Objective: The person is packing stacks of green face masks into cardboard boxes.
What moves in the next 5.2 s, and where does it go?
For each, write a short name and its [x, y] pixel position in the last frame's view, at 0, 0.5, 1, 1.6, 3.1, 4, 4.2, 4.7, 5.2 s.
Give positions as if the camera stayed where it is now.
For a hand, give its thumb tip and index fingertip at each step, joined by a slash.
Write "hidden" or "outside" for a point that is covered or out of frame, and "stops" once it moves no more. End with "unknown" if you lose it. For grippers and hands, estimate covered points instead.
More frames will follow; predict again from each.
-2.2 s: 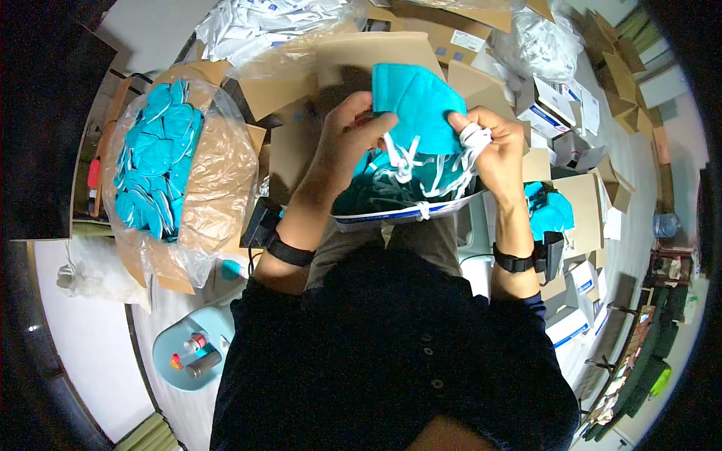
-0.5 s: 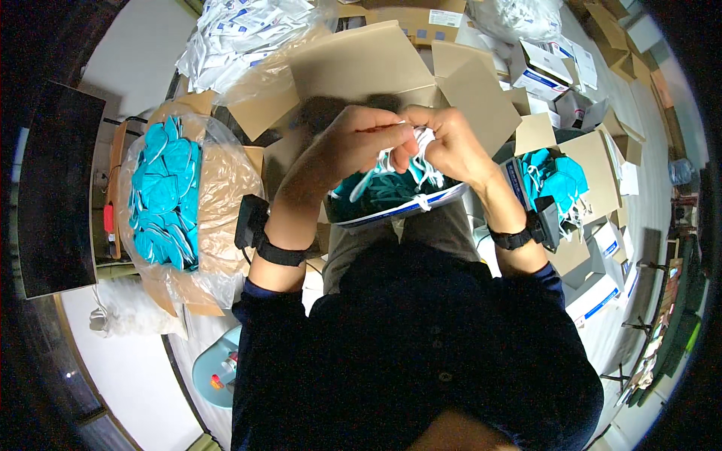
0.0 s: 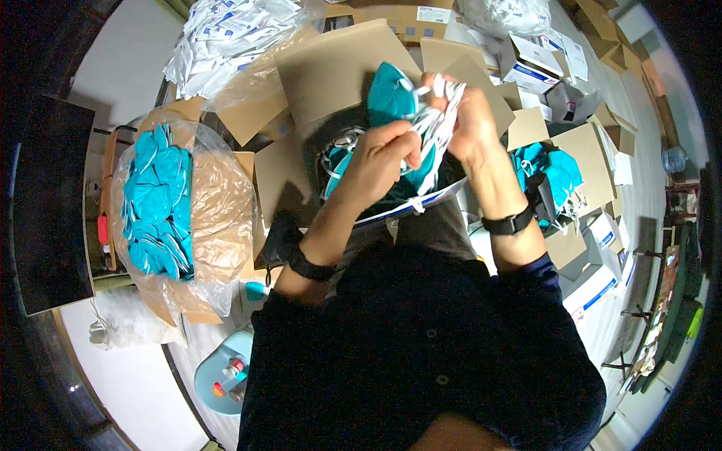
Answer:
bunch of teal face masks with white straps: [423, 152] [430, 105] [404, 118] [442, 147] [410, 166] [414, 163] [413, 153] [382, 176] [397, 165]
teal face mask: [390, 96] [401, 81] [376, 105] [426, 146] hidden hidden hidden hidden hidden
teal face mask: hidden hidden hidden [381, 159] [384, 92] [383, 90] [385, 89] [343, 102] [340, 106]
left hand: [410, 135]/[412, 158] [374, 186]/[367, 200] [369, 159]/[367, 167] [373, 151]/[371, 145] [342, 118]/[340, 117] [356, 147]/[357, 144] [228, 138]/[258, 120] [376, 114]/[378, 141] [391, 126]/[389, 147]
right hand: [440, 76]/[428, 78] [465, 40]/[456, 38] [430, 67]/[420, 66] [493, 98]/[489, 100] [425, 97]/[437, 114] [422, 91]/[428, 107] [423, 94]/[430, 110] [379, 152]/[365, 102] [412, 107]/[396, 104]

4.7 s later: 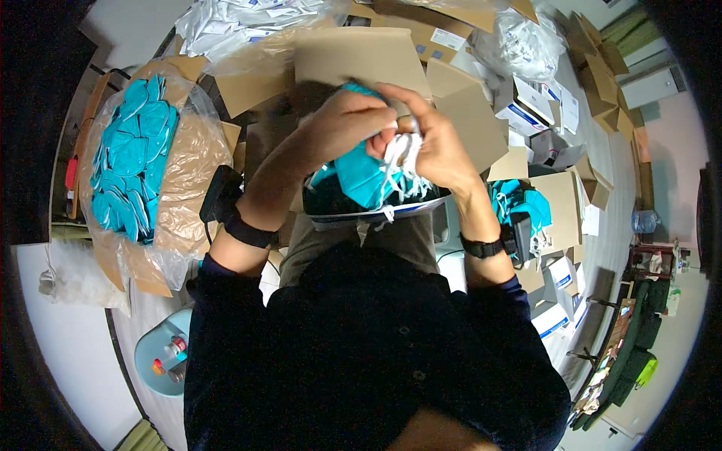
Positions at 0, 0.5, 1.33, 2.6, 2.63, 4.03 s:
bunch of teal face masks with white straps: [378, 175] [391, 168] [416, 130] [443, 131] [440, 131] [413, 171]
teal face mask: hidden hidden hidden [383, 161] [382, 162] [405, 92]
left hand: [390, 115]/[383, 141] [398, 130]/[390, 150] [372, 162]/[380, 155] [362, 166]/[367, 156] [363, 173]/[369, 163] [383, 135]/[376, 135]
right hand: [380, 152]/[381, 101] [420, 118]/[407, 111] [473, 75]/[456, 79] [514, 96]/[495, 100] [512, 95]/[493, 99] [428, 105]/[429, 122]

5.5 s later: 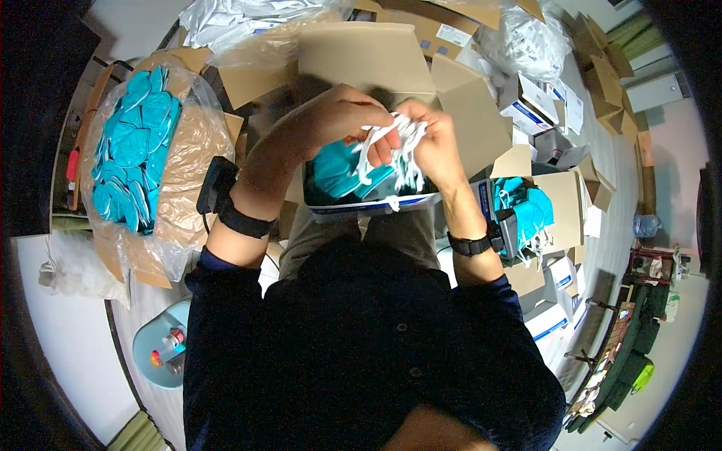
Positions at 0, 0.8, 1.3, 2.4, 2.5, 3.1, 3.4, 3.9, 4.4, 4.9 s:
bunch of teal face masks with white straps: [378, 169] [447, 104] [422, 103] [441, 119] [436, 117] [403, 155] [401, 155] [408, 154] [410, 157] [389, 173]
teal face mask: [338, 167] [441, 69] [384, 78] hidden hidden hidden hidden hidden hidden hidden
teal face mask: hidden hidden hidden [357, 110] [350, 96] [399, 70] [399, 69] [409, 66] [392, 97] [347, 139]
left hand: [390, 118]/[387, 145] [393, 166]/[379, 172] [377, 146]/[382, 140] [327, 95]/[330, 84] [313, 83]/[317, 71] [370, 84]/[349, 59] [355, 80]/[345, 73] [384, 116]/[376, 109] [327, 88]/[339, 93] [396, 109]/[389, 129]
right hand: [399, 130]/[387, 122] [486, 73]/[485, 71] [475, 65]/[461, 67] [498, 88]/[489, 92] [488, 88]/[482, 91] [434, 102]/[429, 102] [440, 96]/[433, 100] [449, 93]/[440, 98] [439, 110]/[440, 102] [394, 129]/[386, 88]

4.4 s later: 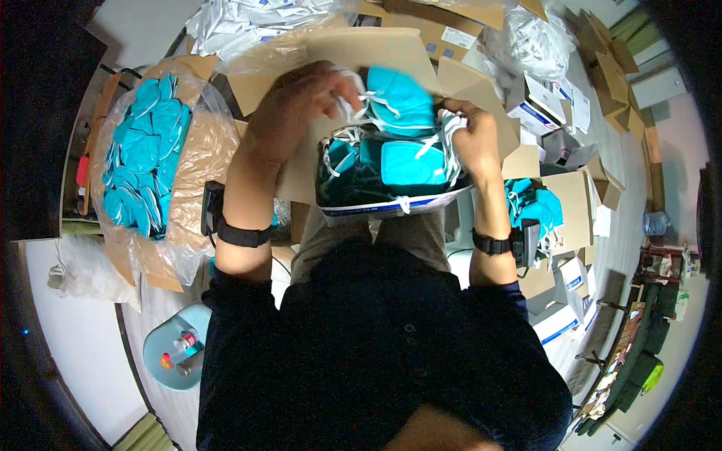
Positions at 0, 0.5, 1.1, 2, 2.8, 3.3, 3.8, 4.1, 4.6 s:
bunch of teal face masks with white straps: [420, 160] [399, 176] [412, 156] [425, 123] [450, 111] [462, 99] [405, 143] [404, 151] [405, 142]
teal face mask: [399, 101] [356, 144] [383, 81] [396, 92] [430, 53] [453, 50] hidden hidden hidden
teal face mask: hidden hidden hidden hidden hidden [393, 152] [370, 69] [392, 90] [408, 61]
left hand: [334, 94]/[346, 99] [403, 113]/[397, 133] [420, 124]/[414, 145] [385, 171]/[375, 175] [373, 102]/[383, 95] [374, 141]/[381, 132] [339, 48]/[342, 38] [368, 69]/[370, 57] [367, 85]/[356, 85]
right hand: [447, 113]/[447, 105] [403, 133]/[393, 92] [446, 102]/[437, 98] [476, 86]/[470, 75] [516, 91]/[502, 85] [525, 96]/[516, 89] [435, 112]/[425, 100] [419, 108]/[428, 116] [446, 89]/[444, 104]

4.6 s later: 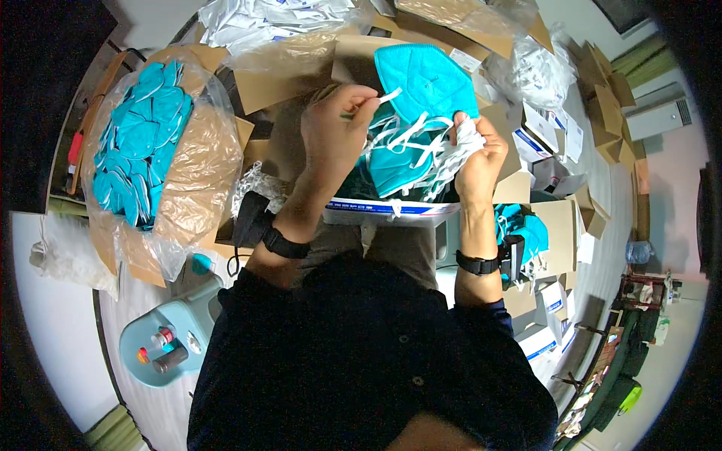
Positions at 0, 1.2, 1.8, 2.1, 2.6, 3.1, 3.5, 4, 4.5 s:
bunch of teal face masks with white straps: [412, 161] [411, 170] [395, 179] [414, 174] [408, 148] [399, 152] [407, 154] [422, 158] [424, 161]
teal face mask: [426, 83] [411, 120] [363, 185] [378, 178] [394, 131] [383, 144] hidden hidden hidden
left hand: [384, 102]/[372, 100] [370, 104]/[366, 118] [414, 143]/[410, 161] [417, 138]/[411, 157] [399, 144]/[395, 165] [349, 202]/[336, 215] [385, 127]/[377, 140] [371, 132]/[368, 121] [363, 135]/[356, 133]
right hand: [458, 116]/[454, 130] [449, 134]/[446, 143] [417, 139]/[415, 124] [433, 132]/[432, 139] [429, 112]/[436, 118] [444, 121]/[448, 120] [454, 124]/[457, 141] [492, 139]/[491, 154] [486, 142]/[493, 144]

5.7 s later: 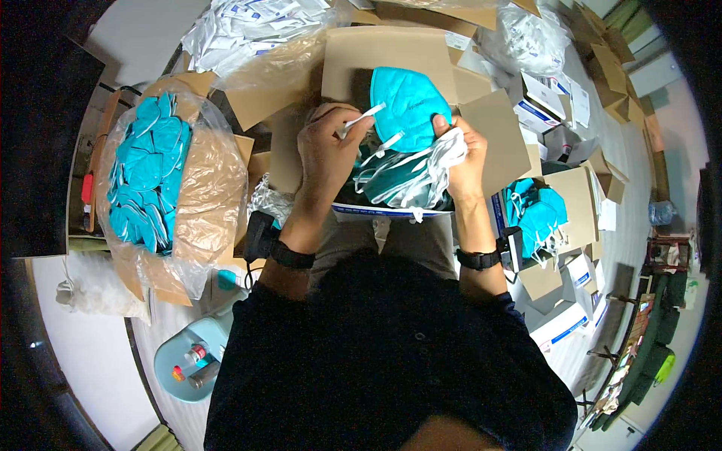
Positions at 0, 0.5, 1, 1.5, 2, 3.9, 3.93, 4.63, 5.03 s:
bunch of teal face masks with white straps: [408, 175] [405, 175] [414, 165] [390, 182] [418, 172] [414, 135] [414, 132] [420, 127] [407, 154]
teal face mask: [406, 107] [415, 113] [402, 118] [395, 112] [391, 116] hidden hidden hidden hidden
teal face mask: hidden hidden hidden hidden hidden hidden hidden [327, 116] [380, 93]
left hand: [371, 120]/[361, 120] [332, 112]/[340, 120] [355, 74]/[357, 92] [414, 148]/[401, 160] [422, 147]/[412, 159] [369, 203]/[370, 180] [374, 209]/[375, 185] [299, 131]/[305, 127] [345, 110]/[363, 117]
right hand: [436, 119]/[432, 132] [433, 124]/[436, 138] [446, 119]/[454, 122] [395, 158]/[396, 147] [447, 116]/[444, 118] [473, 92]/[467, 97] [473, 91]/[467, 96] [446, 104]/[448, 100] [412, 125]/[410, 115]

